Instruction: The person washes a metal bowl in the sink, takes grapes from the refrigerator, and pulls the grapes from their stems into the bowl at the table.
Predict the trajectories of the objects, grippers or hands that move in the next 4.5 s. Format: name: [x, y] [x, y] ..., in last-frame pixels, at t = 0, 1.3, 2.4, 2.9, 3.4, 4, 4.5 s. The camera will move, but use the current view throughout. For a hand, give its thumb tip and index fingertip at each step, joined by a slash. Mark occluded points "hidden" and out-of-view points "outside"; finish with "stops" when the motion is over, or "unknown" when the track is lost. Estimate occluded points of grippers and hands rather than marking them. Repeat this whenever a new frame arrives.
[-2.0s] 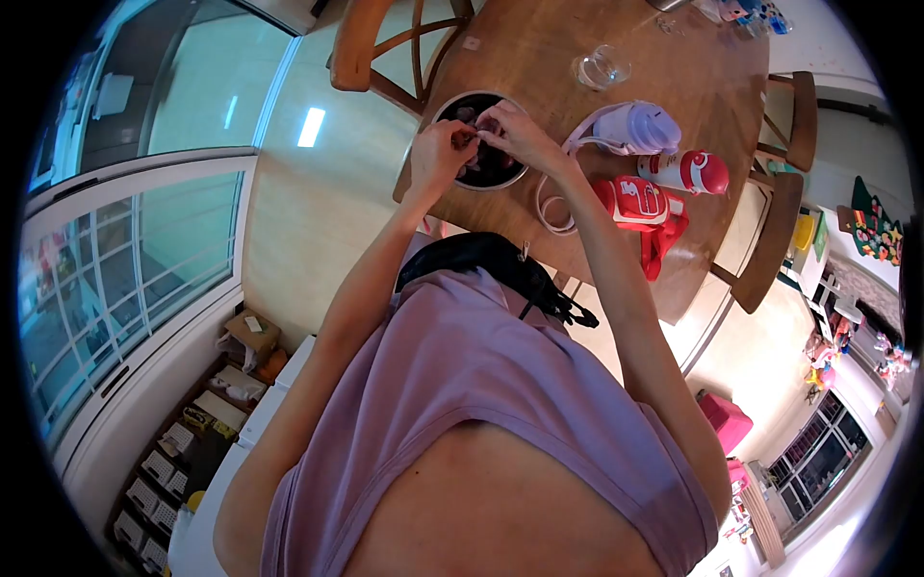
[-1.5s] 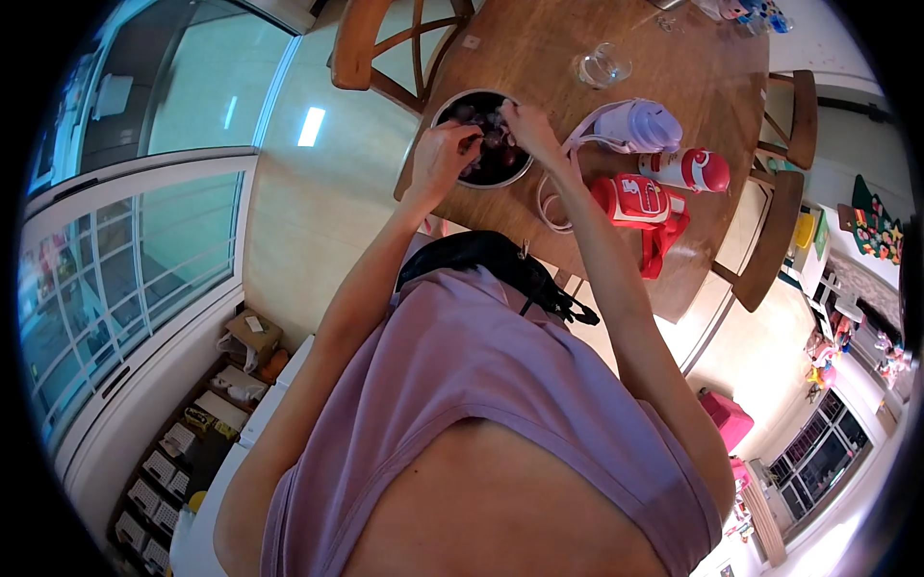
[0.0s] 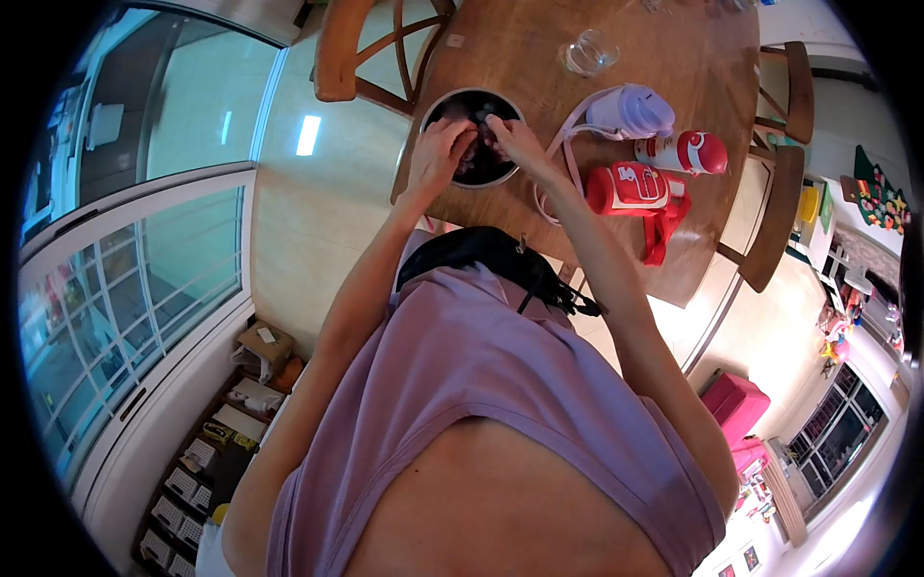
left hand: [472, 136]/[471, 130] [457, 125]/[454, 122] [462, 126]/[459, 120] [464, 128]/[460, 125] [452, 148]/[444, 130] [453, 128]/[450, 127] [446, 134]/[447, 131]
right hand: [488, 116]/[490, 145] [476, 123]/[478, 130] [471, 127]/[474, 116] [479, 120]/[486, 127] [460, 163]/[467, 140] [468, 145]/[482, 129] [489, 136]/[499, 148]

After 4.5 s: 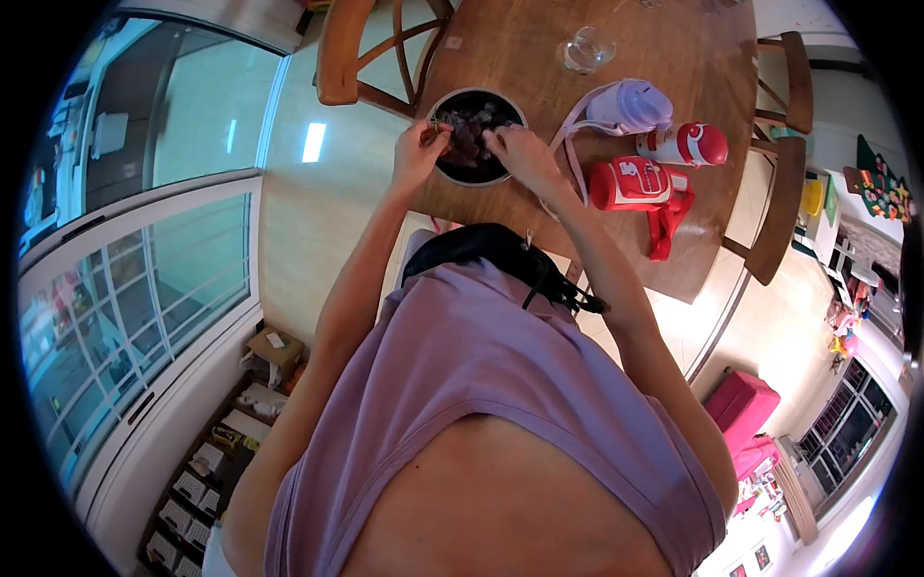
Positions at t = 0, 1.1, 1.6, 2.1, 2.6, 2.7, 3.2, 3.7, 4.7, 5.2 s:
right hand: [489, 133]/[500, 146] [492, 131]/[499, 135] [460, 138]/[466, 128] [493, 132]/[502, 153] [486, 125]/[487, 107] [481, 117]/[477, 96] [485, 117]/[478, 106] [488, 128]/[482, 126] [483, 101]/[480, 122] [492, 113]/[482, 100]

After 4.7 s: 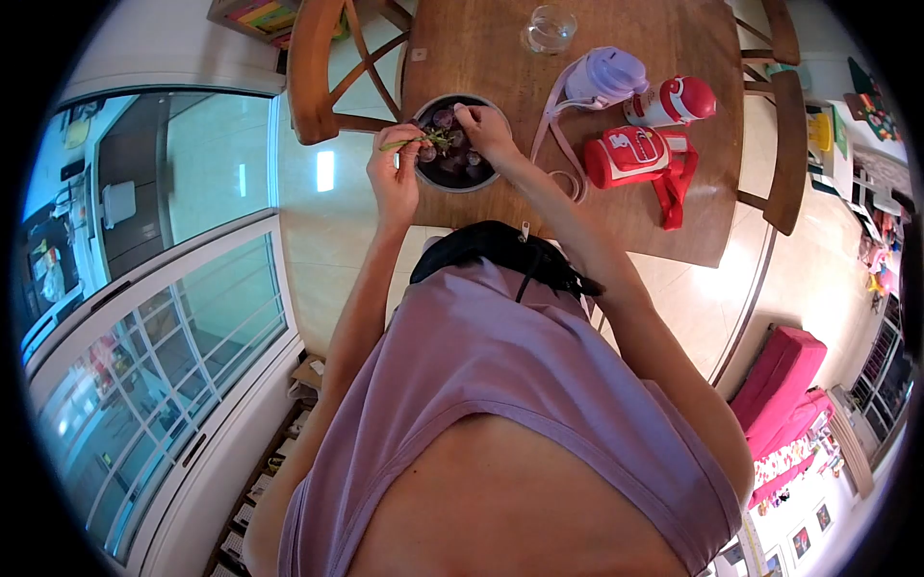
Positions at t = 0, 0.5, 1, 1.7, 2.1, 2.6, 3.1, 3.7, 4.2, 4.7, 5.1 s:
bunch of purple grapes: [440, 141] [435, 147] [435, 148] [430, 150] [426, 145] [439, 143] [440, 141] [424, 143] [436, 140] [439, 144] [414, 139]
left hand: [414, 137]/[420, 137] [405, 139]/[410, 138] [411, 140]/[415, 139] [395, 145]/[401, 144] [391, 138]/[398, 138] [413, 144]/[417, 143] [416, 145]/[421, 145] [385, 137]/[392, 133] [404, 137]/[411, 135] [410, 146]/[414, 146] [373, 130]/[382, 131]
right hand: [453, 107]/[457, 127] [458, 118]/[446, 108] [445, 129]/[440, 130] [459, 127]/[455, 120] [456, 136]/[444, 132] [461, 109]/[442, 125] [456, 107]/[439, 126] [449, 118]/[441, 122] [456, 108]/[456, 117] [451, 118]/[449, 132] [455, 151]/[450, 128]

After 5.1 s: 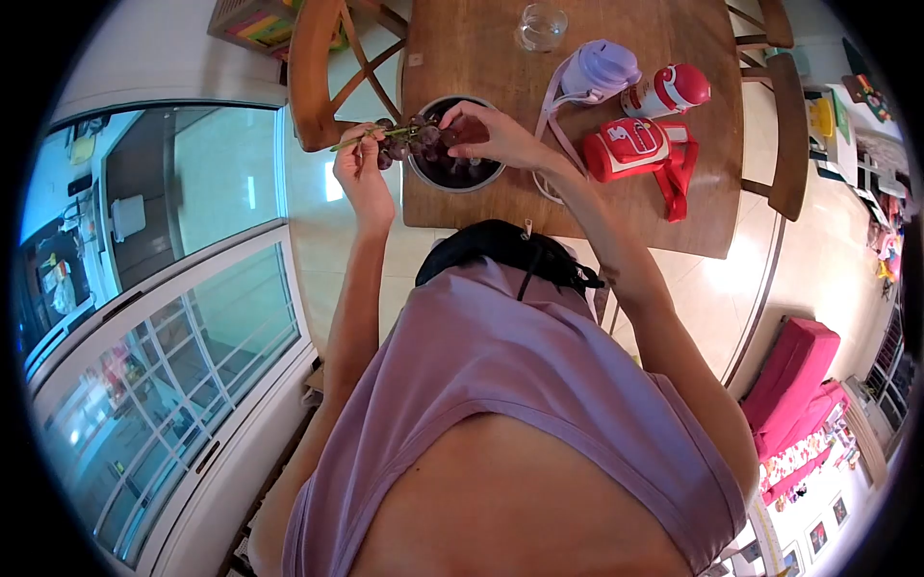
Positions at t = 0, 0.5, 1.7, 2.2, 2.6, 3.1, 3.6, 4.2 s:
left hand: [370, 133]/[379, 133] [371, 132]/[378, 133] [378, 133]/[387, 135] [369, 132]/[375, 129] [358, 130]/[365, 129] [356, 138]/[357, 135] [362, 136]/[361, 137] [362, 137]/[364, 141]
right hand: [451, 149]/[446, 127] [443, 149]/[446, 133] [447, 137]/[443, 126] [455, 125]/[444, 116] [471, 119]/[456, 111] [466, 112]/[461, 117] [445, 136]/[431, 117] [452, 144]/[448, 131]

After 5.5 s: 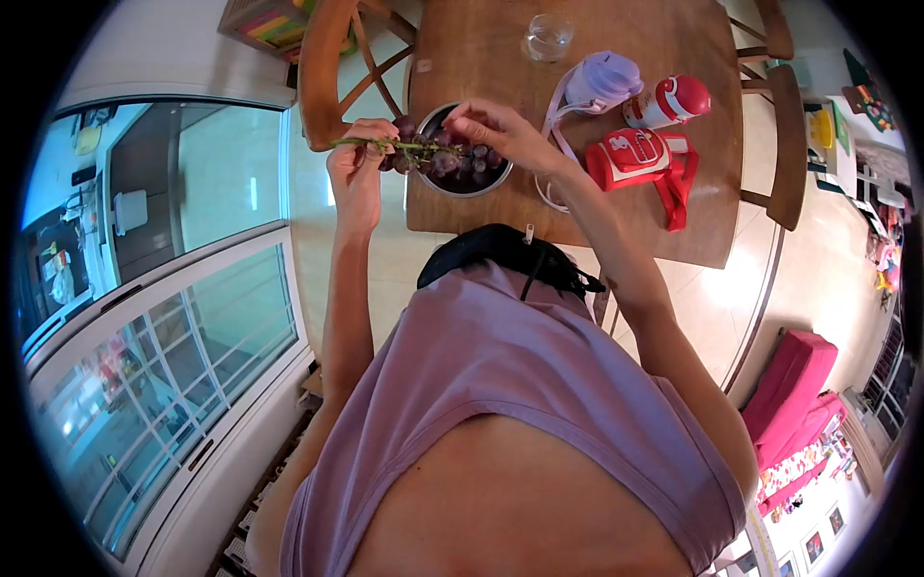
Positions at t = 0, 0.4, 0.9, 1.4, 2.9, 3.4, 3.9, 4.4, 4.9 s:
bunch of purple grapes: [420, 150] [424, 148] [420, 148] [418, 147] [428, 164] [427, 161] [425, 157] [400, 151] [419, 160]
left hand: [381, 141]/[390, 142] [395, 138]/[403, 142] [391, 136]/[400, 140] [387, 138]/[395, 141] [418, 145]/[419, 132] [414, 136]/[417, 132] [411, 136]/[413, 132] [375, 131]/[378, 118] [403, 135]/[410, 123]
right hand: [458, 127]/[450, 125] [454, 147]/[445, 139] [448, 143]/[445, 140] [459, 153]/[455, 138] [433, 154]/[431, 132] [430, 151]/[429, 129] [431, 145]/[427, 127] [465, 151]/[466, 131] [436, 147]/[429, 125]

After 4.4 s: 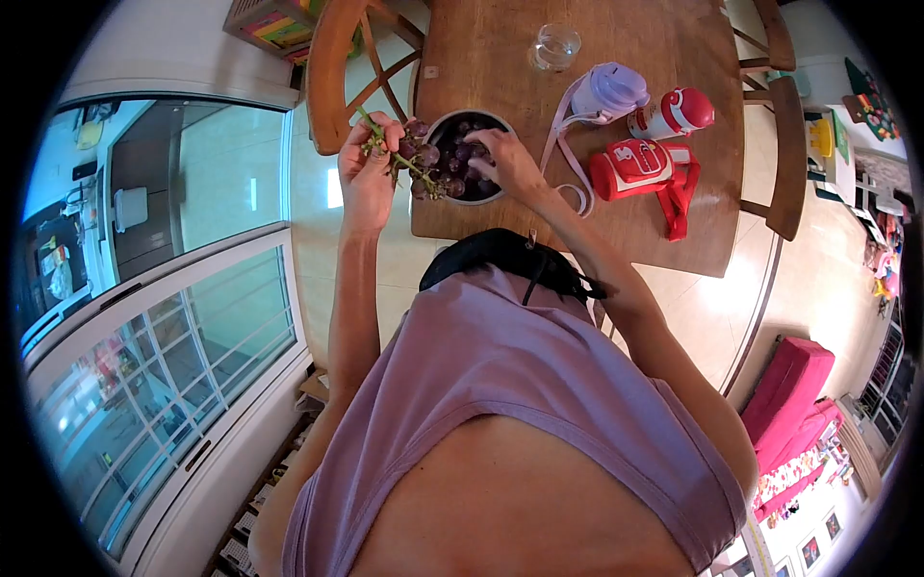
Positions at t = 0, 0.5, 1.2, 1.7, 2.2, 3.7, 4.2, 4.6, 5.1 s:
bunch of purple grapes: [413, 159] [430, 168] [436, 172] [414, 166] [425, 163] [412, 149] [411, 142] [395, 145] [392, 132]
left hand: [389, 138]/[391, 124] [416, 143]/[422, 131] [426, 143]/[429, 130] [391, 141]/[395, 126] [413, 137]/[417, 124] [382, 127]/[382, 117] [372, 121]/[368, 110] [354, 126]/[352, 113] [353, 113]/[355, 101]
right hand: [473, 159]/[474, 139] [447, 156]/[440, 133] [448, 150]/[447, 137] [470, 164]/[463, 144] [443, 165]/[440, 144] [463, 162]/[460, 143] [461, 140]/[455, 144] [461, 136]/[444, 142] [442, 151]/[438, 149]

